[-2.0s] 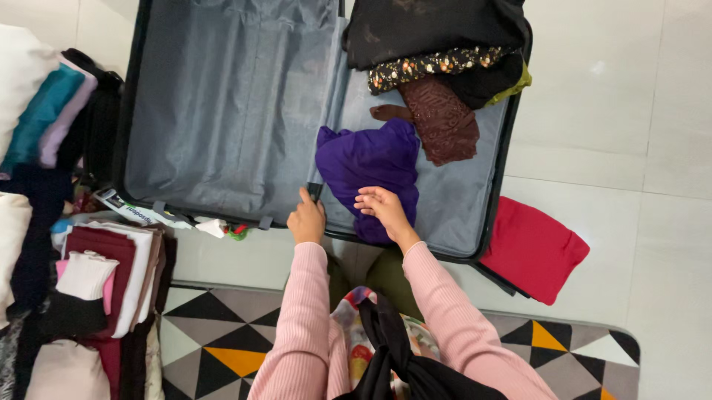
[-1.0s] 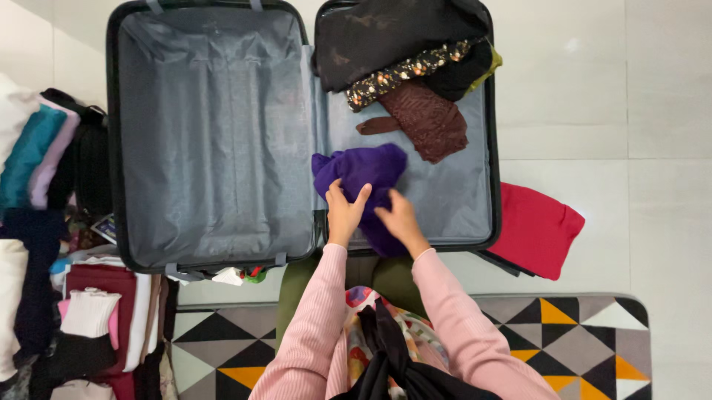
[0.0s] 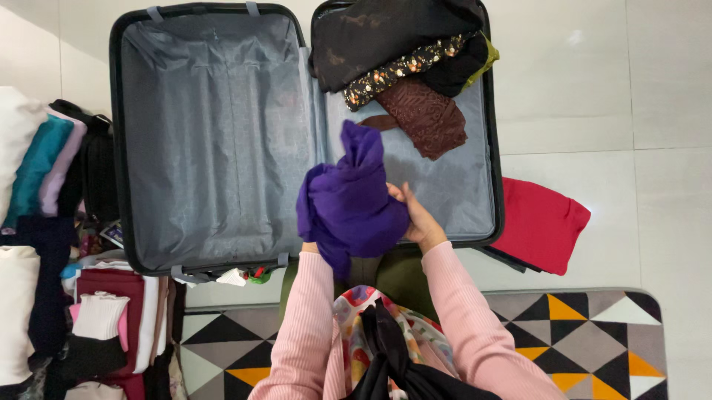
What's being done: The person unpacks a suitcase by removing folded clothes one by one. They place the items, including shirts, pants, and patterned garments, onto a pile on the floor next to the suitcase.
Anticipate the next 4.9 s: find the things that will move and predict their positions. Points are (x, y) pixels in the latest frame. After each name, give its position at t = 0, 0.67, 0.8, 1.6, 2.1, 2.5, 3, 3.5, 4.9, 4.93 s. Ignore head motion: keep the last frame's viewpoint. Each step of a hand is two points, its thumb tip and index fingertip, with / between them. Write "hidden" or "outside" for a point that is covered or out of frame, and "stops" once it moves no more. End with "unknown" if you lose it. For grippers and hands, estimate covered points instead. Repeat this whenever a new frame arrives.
purple garment: (352, 202) (373, 201) (375, 199) (365, 209) (364, 192) (391, 173) (383, 172) (386, 190) (364, 194) (363, 195)
left hand: (319, 192)/(331, 182) (347, 202)/(340, 190) (350, 203)/(334, 187) (358, 203)/(350, 194) (377, 225)/(368, 198) (349, 184)/(342, 170) (309, 151)/(325, 145) (344, 182)/(351, 175) (334, 227)/(328, 197) (334, 229)/(327, 199)
right hand: (400, 187)/(379, 183) (396, 206)/(401, 198) (388, 214)/(403, 195) (368, 212)/(357, 181) (386, 188)/(382, 162) (421, 161)/(424, 133) (427, 140)/(418, 140) (414, 202)/(402, 183) (395, 216)/(388, 184) (395, 218)/(389, 185)

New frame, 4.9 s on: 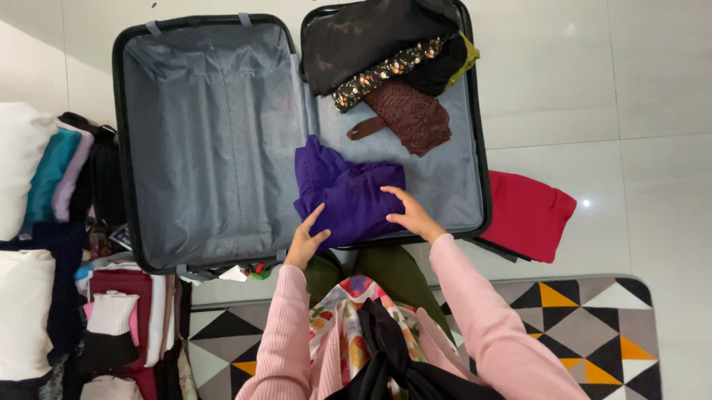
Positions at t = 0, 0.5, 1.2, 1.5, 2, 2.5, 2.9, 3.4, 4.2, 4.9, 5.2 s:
purple garment: (352, 198) (350, 195) (362, 207) (377, 211) (369, 198) (370, 202) (390, 209) (489, 209) (542, 230) (551, 226) (556, 230)
left hand: (329, 231)/(322, 202) (321, 215)/(300, 191) (327, 223)/(323, 201) (331, 222)/(332, 205) (331, 197)/(321, 193) (341, 207)/(339, 205) (359, 221)/(356, 200) (452, 217)/(449, 180) (505, 227)/(502, 192) (493, 224)/(503, 210) (449, 194)/(454, 182)
right hand: (388, 219)/(382, 187) (386, 210)/(400, 174) (401, 220)/(402, 194) (423, 215)/(421, 185) (407, 189)/(422, 177) (405, 200)/(408, 188) (429, 211)/(437, 195) (533, 226)/(539, 209) (583, 245)/(581, 239) (533, 224)/(548, 209) (492, 193)/(498, 183)

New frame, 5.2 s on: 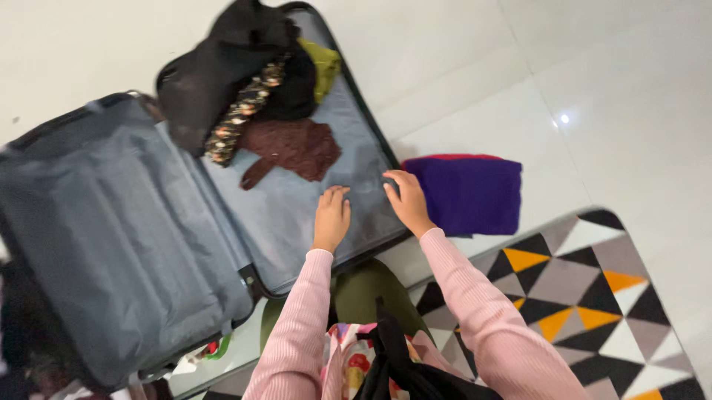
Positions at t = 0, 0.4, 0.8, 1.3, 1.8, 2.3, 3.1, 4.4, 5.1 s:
brown lace garment: (293, 148) (289, 150) (281, 204) (237, 226) (286, 206) (289, 226) (292, 247) (304, 248) (450, 269)
left hand: (347, 202)/(347, 188) (287, 177)/(286, 172) (268, 210)/(272, 203) (249, 241)/(219, 231) (293, 242)/(263, 223) (315, 268)/(303, 249) (270, 275)/(258, 260) (286, 264)/(281, 246) (419, 263)/(420, 252)
right hand: (386, 186)/(387, 174) (309, 168)/(316, 140) (310, 240)/(313, 213) (299, 241)/(297, 219) (310, 215)/(303, 207) (342, 238)/(317, 210) (341, 231)/(335, 218) (331, 235)/(329, 216) (477, 273)/(479, 259)

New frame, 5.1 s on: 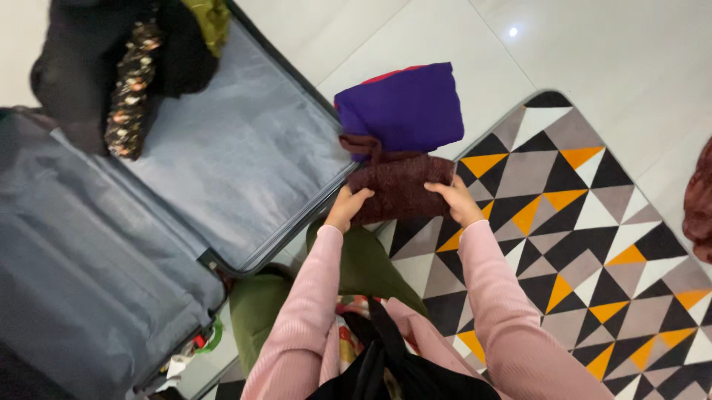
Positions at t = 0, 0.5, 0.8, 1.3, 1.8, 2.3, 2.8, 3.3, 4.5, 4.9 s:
brown lace garment: (400, 189) (407, 195) (408, 169) (413, 163) (416, 148) (416, 144) (383, 161) stops
black garment with faint brown print: (89, 61) (89, 61) (89, 61) (89, 61) (89, 61) (89, 61) (89, 61) (108, 53) (231, 167) (234, 178)
left hand: (370, 191)/(369, 181) (381, 194)/(366, 191) (383, 173)/(359, 175) (386, 163)/(363, 162) (391, 184)/(397, 162) (393, 159)/(393, 135) (204, 149)/(198, 139) (118, 126)/(71, 103) (203, 224)/(186, 220) (187, 217)/(157, 202)
right hand: (428, 186)/(428, 172) (425, 187)/(429, 175) (428, 160)/(432, 150) (437, 161)/(438, 155) (418, 153)/(423, 139) (407, 143)/(404, 136) (251, 129)/(247, 126) (144, 104)/(155, 100) (263, 176)/(261, 168) (286, 165)/(286, 143)

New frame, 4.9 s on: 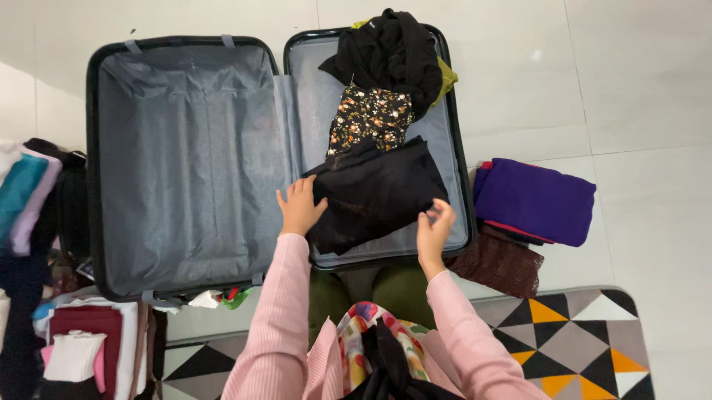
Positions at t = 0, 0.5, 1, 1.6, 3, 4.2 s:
black garment with faint brown print: (374, 198) (377, 195) (393, 215) (361, 206) (363, 190) (363, 203)
left hand: (325, 202)/(313, 178) (386, 267)/(387, 254) (339, 191)/(324, 165) (282, 224)/(280, 225) (307, 159)/(297, 139) (370, 249)/(360, 237)
right hand: (421, 214)/(435, 201) (388, 218)/(414, 191) (431, 254)/(435, 231) (430, 209)/(437, 163) (347, 206)/(351, 187) (418, 221)/(416, 198)

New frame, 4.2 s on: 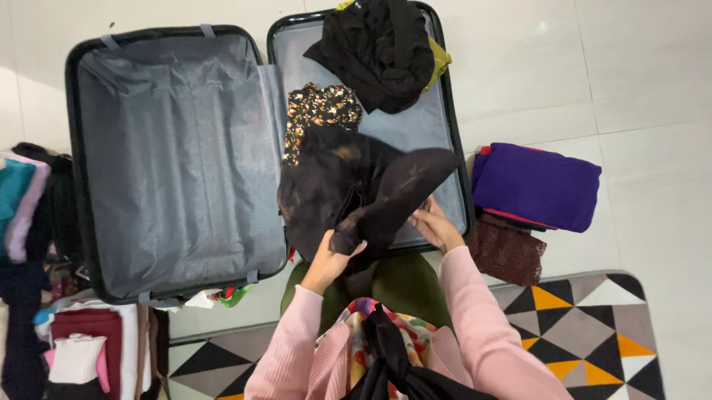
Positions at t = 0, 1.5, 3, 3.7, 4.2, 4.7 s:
black garment with faint brown print: (356, 194) (380, 165) (377, 195) (536, 224) (542, 170) (550, 168)
left hand: (364, 242)/(354, 230) (330, 190)/(316, 176) (341, 198)/(334, 186) (481, 220)/(469, 204) (480, 163)/(464, 154) (469, 176)/(461, 147)
right hand: (413, 211)/(411, 186) (433, 192)/(433, 163) (410, 216)/(409, 207) (563, 262)/(563, 259) (588, 197)/(591, 191) (571, 199)/(572, 190)

